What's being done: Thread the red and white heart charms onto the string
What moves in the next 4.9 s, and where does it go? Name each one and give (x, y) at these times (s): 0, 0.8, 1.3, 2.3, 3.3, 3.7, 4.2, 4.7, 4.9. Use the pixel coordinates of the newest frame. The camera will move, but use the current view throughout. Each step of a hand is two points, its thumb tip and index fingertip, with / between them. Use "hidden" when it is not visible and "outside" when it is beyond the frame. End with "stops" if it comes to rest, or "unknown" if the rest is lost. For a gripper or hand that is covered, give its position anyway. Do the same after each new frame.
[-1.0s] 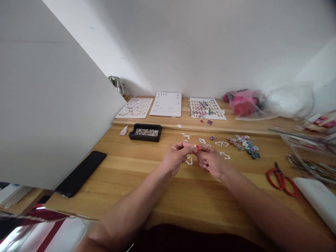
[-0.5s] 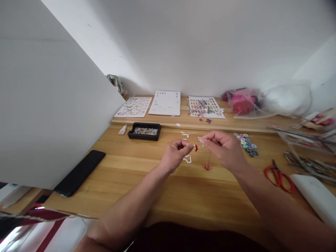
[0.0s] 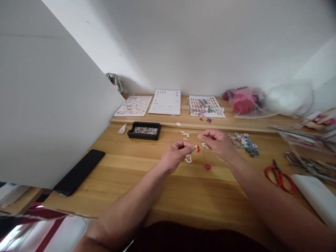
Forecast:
small red and white charm: (197, 148) (196, 148) (195, 146) (197, 143) (191, 112) (195, 122) (199, 125) stops
red string with spool: (205, 155) (209, 160) (200, 156) (210, 155) (193, 143) (212, 149) stops
left hand: (198, 147)/(193, 150) (196, 145)/(191, 149) (195, 143)/(190, 147) (195, 141)/(192, 144) (188, 110)/(185, 114) (193, 119)/(190, 123) (197, 122)/(193, 125) stops
right hand: (197, 136)/(199, 140) (199, 143)/(200, 148) (196, 148)/(198, 151) (201, 131)/(202, 135) (188, 122)/(192, 129) (205, 118)/(203, 122) (206, 116)/(205, 120) stops

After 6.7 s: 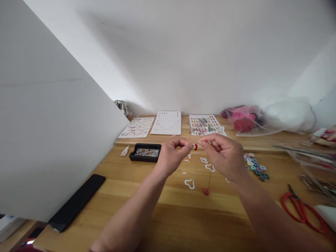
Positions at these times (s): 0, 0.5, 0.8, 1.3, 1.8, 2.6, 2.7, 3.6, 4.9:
small red and white charm: (195, 147) (198, 150) (199, 150) (193, 143) (193, 147) (187, 140) (187, 142) (191, 146) (194, 154)
red string with spool: (210, 175) (208, 174) (206, 173) (205, 172) (207, 175) (193, 171) (194, 172) (196, 171) (201, 173)
left hand: (193, 144)/(189, 147) (196, 147)/(192, 150) (196, 147)/(192, 151) (191, 140)/(187, 145) (190, 145)/(188, 148) (186, 139)/(182, 141) (185, 140)/(182, 143) (189, 143)/(185, 146) (193, 151)/(188, 152)
right hand: (201, 142)/(200, 146) (199, 141)/(199, 145) (199, 141)/(198, 145) (192, 144)/(195, 149) (199, 146)/(199, 150) (186, 152)/(190, 157) (187, 153)/(192, 159) (193, 147)/(196, 149) (194, 146)/(196, 149)

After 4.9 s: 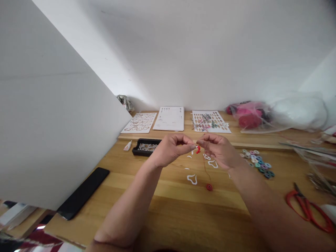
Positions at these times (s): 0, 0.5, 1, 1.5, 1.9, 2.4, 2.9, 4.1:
small red and white charm: (198, 149) (190, 136) (192, 145) (195, 146) (189, 135) (195, 149) (195, 144) (197, 149)
red string with spool: (205, 169) (195, 169) (211, 172) (202, 167) (197, 167) (209, 171) (202, 167) (204, 167)
left hand: (197, 146)/(192, 147) (188, 133)/(185, 136) (190, 142)/(188, 145) (193, 143)/(188, 144) (187, 132)/(184, 135) (193, 146)/(190, 148) (193, 140)/(188, 143) (196, 146)/(192, 147)
right hand: (197, 141)/(200, 144) (190, 148)/(193, 150) (198, 145)/(197, 150) (196, 142)/(199, 145) (191, 145)/(196, 150) (200, 142)/(199, 146) (196, 144)/(198, 144) (199, 139)/(201, 142)

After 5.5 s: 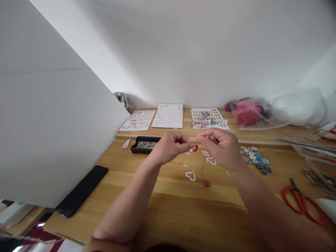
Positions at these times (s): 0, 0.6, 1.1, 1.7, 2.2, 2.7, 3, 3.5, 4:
small red and white charm: (195, 148) (193, 139) (187, 133) (197, 145) (196, 145) (197, 147) (193, 138) (191, 141) (196, 143)
red string with spool: (203, 167) (191, 164) (198, 165) (207, 167) (206, 166) (202, 165) (198, 163) (209, 164) (197, 161)
left hand: (194, 144)/(191, 146) (192, 136)/(188, 139) (186, 132)/(182, 134) (196, 142)/(191, 144) (195, 142)/(191, 144) (197, 144)/(193, 145) (191, 135)/(188, 138) (191, 137)/(186, 141) (195, 141)/(190, 143)
right hand: (199, 137)/(199, 140) (192, 144)/(195, 145) (192, 142)/(194, 146) (200, 136)/(200, 139) (200, 136)/(200, 138) (197, 136)/(198, 139) (192, 139)/(196, 143) (203, 138)/(203, 141) (195, 136)/(198, 140)

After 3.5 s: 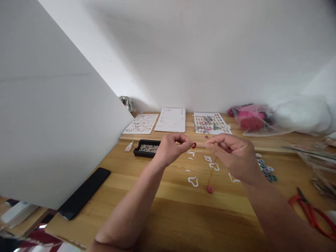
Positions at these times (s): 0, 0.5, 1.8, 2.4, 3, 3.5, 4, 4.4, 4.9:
small red and white charm: (194, 146) (200, 148) (197, 145) (199, 153) (195, 142) (199, 153) (198, 147) (191, 140) (202, 154)
red string with spool: (213, 170) (200, 167) (196, 168) (209, 172) (195, 169) (210, 172) (196, 168) (200, 170) (208, 171)
left hand: (195, 142)/(189, 146) (198, 146)/(193, 148) (196, 142)/(192, 145) (199, 150)/(195, 153) (194, 140)/(190, 142) (198, 151)/(194, 153) (198, 144)/(192, 146) (190, 137)/(187, 140) (201, 151)/(196, 152)
right hand: (206, 144)/(206, 147) (199, 141)/(201, 145) (195, 148)/(200, 150) (205, 144)/(208, 149) (193, 150)/(198, 153) (205, 144)/(206, 148) (198, 149)/(202, 150) (195, 149)/(200, 155) (202, 141)/(204, 145)

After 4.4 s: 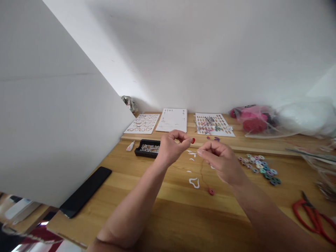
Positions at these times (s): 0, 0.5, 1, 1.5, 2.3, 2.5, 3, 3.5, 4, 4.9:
small red and white charm: (193, 141) (204, 156) (202, 148) (197, 141) (203, 159) (200, 150) (193, 141) (201, 158) (197, 145) (210, 179)
red string with spool: (202, 172) (210, 173) (204, 169) (195, 169) (209, 175) (201, 170) (202, 171) (213, 175) (201, 170) (223, 190)
left hand: (193, 138)/(189, 141) (203, 153)/(199, 153) (201, 147)/(196, 148) (196, 139)/(192, 142) (202, 155)/(199, 156) (200, 148)/(195, 149) (192, 139)/(189, 140) (200, 155)/(197, 156) (196, 143)/(192, 145) (207, 176)/(205, 178)
right hand: (197, 151)/(202, 157) (204, 143)/(207, 147) (202, 146)/(206, 147) (193, 151)/(197, 155) (201, 147)/(204, 150) (199, 149)/(203, 151) (195, 151)/(199, 157) (202, 146)/(202, 149) (197, 150)/(202, 153) (216, 165)/(214, 169)

